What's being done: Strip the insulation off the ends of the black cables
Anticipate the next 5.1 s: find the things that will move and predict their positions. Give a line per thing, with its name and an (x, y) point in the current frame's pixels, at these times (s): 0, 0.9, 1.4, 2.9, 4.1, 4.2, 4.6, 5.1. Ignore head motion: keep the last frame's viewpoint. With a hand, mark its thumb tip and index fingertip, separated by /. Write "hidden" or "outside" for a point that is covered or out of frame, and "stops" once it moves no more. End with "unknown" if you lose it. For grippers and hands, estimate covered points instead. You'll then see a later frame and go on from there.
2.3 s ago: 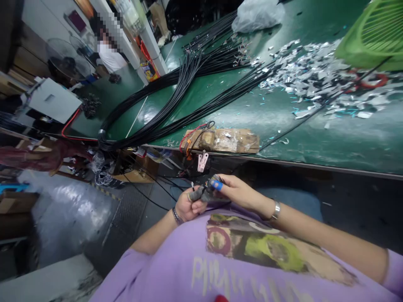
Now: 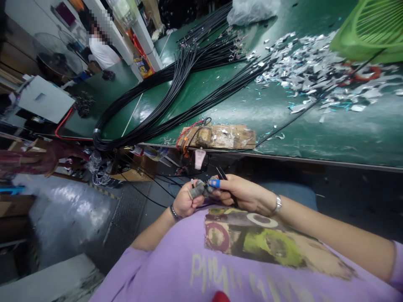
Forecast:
small black snips: (222, 175) (219, 172) (215, 195) (220, 179) (221, 175) (221, 175) (218, 191) (223, 174)
right hand: (207, 182)/(217, 190) (203, 176)/(214, 187) (214, 180)/(211, 185) (215, 187)/(210, 182) (208, 186)/(214, 190) (209, 189)/(214, 190) (215, 193)/(220, 192) (209, 189)/(214, 186)

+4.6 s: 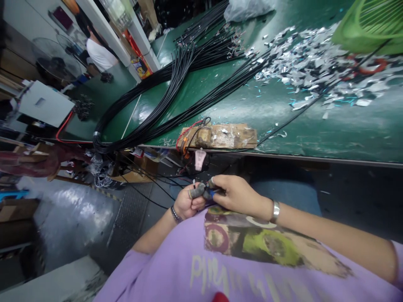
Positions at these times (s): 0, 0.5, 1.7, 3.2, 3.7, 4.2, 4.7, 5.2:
black cable: (188, 188) (188, 189) (188, 189) (187, 189) (189, 189) (199, 185) (187, 187) (186, 187)
small black snips: (220, 192) (225, 175) (222, 174) (222, 176) (222, 175) (237, 175) (221, 178) (219, 179)
left hand: (205, 189)/(201, 193) (204, 190)/(202, 193) (203, 190)/(197, 193) (204, 189)/(198, 191) (209, 190)/(203, 195) (193, 187)/(187, 191) (201, 189)/(195, 191) (212, 201)/(205, 201)
right hand: (217, 195)/(221, 194) (210, 190)/(215, 187) (208, 190)/(213, 188) (205, 184)/(213, 184) (210, 189)/(215, 186) (223, 186)/(226, 183) (202, 187)/(209, 184) (209, 193)/(219, 194)

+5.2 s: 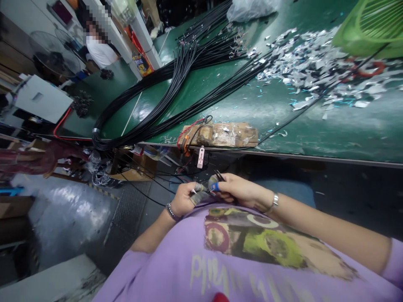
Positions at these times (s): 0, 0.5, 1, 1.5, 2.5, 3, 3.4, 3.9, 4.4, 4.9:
black cable: (186, 185) (187, 183) (188, 182) (188, 182) (180, 207) (180, 207) (179, 210) (207, 192) (222, 198) (218, 186)
small black snips: (220, 177) (219, 177) (218, 178) (217, 173) (213, 161) (217, 171) (215, 175) (228, 184) (247, 183) (251, 180)
left hand: (212, 198)/(205, 198) (198, 191)/(199, 192) (201, 194)/(200, 196) (201, 195)/(202, 195) (194, 174)/(195, 173) (195, 177)/(194, 177) (184, 181)/(188, 184) (211, 189)/(209, 195) (226, 197)/(218, 201) (210, 179)/(213, 182)
right hand: (210, 191)/(219, 191) (210, 196)/(213, 194) (211, 184)/(209, 182) (208, 184)/(210, 178) (196, 152)/(203, 162) (203, 154)/(205, 163) (198, 180)/(202, 182) (213, 192)/(213, 189) (230, 186)/(234, 187) (232, 182)/(235, 186)

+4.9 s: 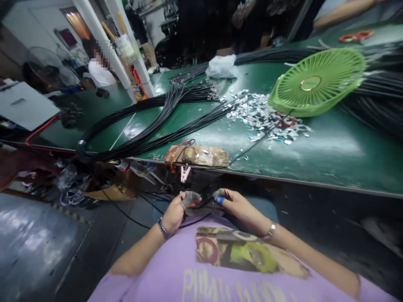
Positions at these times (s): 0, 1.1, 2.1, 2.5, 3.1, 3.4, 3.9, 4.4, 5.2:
black cable: (200, 201) (197, 194) (194, 192) (194, 193) (193, 194) (193, 194) (193, 200) (190, 194) (191, 202)
small black snips: (227, 195) (214, 190) hidden hidden hidden (212, 196) (205, 194) (207, 193) (203, 189)
left hand: (193, 194)/(196, 198) (197, 194)/(196, 201) (189, 202)/(191, 199) (190, 199)/(191, 198) (194, 195)/(188, 204) (202, 203)/(194, 207) (201, 214)/(198, 216) (194, 199)/(189, 202) (193, 199)/(190, 206)
right hand: (212, 197)/(215, 201) (202, 194)/(208, 196) (200, 196)/(204, 206) (199, 196)/(205, 206) (199, 203)/(197, 202) (202, 199)/(199, 198) (201, 204)/(202, 201) (197, 202)/(198, 200) (195, 197)/(199, 197)

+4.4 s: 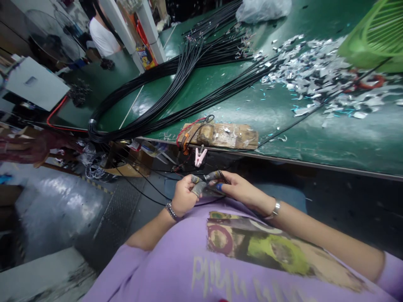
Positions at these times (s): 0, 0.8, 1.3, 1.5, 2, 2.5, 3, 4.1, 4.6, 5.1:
black cable: (203, 178) (204, 187) (205, 186) (206, 190) (203, 177) stops
small black snips: (224, 178) (219, 174) (225, 174) (224, 175) (235, 171) (223, 178) (226, 176) (226, 179) (224, 179) (227, 181)
left hand: (207, 184)/(201, 186) (206, 184)/(202, 190) (207, 187)/(205, 188) (207, 190)/(204, 192) (211, 185)/(204, 189) (202, 187)/(203, 189) (200, 185)/(201, 186) (204, 182)/(200, 186) (199, 186)/(201, 187) (204, 184)/(202, 186)
right hand: (211, 187)/(212, 185) (209, 182)/(214, 181) (208, 184)/(208, 173) (210, 189)/(208, 181) (218, 180)/(219, 173) (207, 180)/(213, 186) (212, 181)/(215, 184) (215, 183)/(214, 180) (212, 185)/(213, 175) (223, 184)/(212, 179)

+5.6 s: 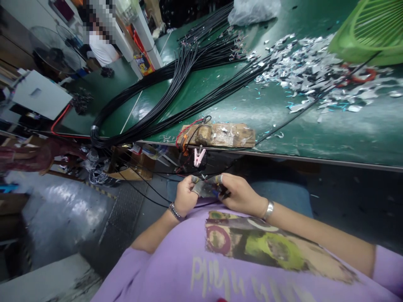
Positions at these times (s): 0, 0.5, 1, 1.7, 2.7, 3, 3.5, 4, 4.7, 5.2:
black cable: (201, 177) (203, 180) (207, 190) (209, 197) (209, 194) (210, 195) (206, 189) (208, 194) (206, 184) (207, 185)
small black snips: (224, 193) (220, 183) hidden hidden hidden hidden hidden hidden hidden hidden
left hand: (207, 181)/(202, 186) (204, 191)/(205, 193) (204, 193)/(203, 191) (205, 198)/(208, 197) (204, 195)/(206, 195) (205, 196)/(207, 196) (203, 192)/(203, 192) (204, 194)/(205, 195) (210, 189)/(203, 191) (214, 190)/(204, 192)
right hand: (224, 191)/(212, 189) (220, 184)/(210, 180) (221, 188)/(223, 201) (216, 198)/(222, 208) (212, 190)/(223, 200) (215, 197)/(223, 204) (209, 188)/(222, 192) (212, 196)/(224, 200) (222, 186)/(225, 191) (224, 186)/(223, 190)

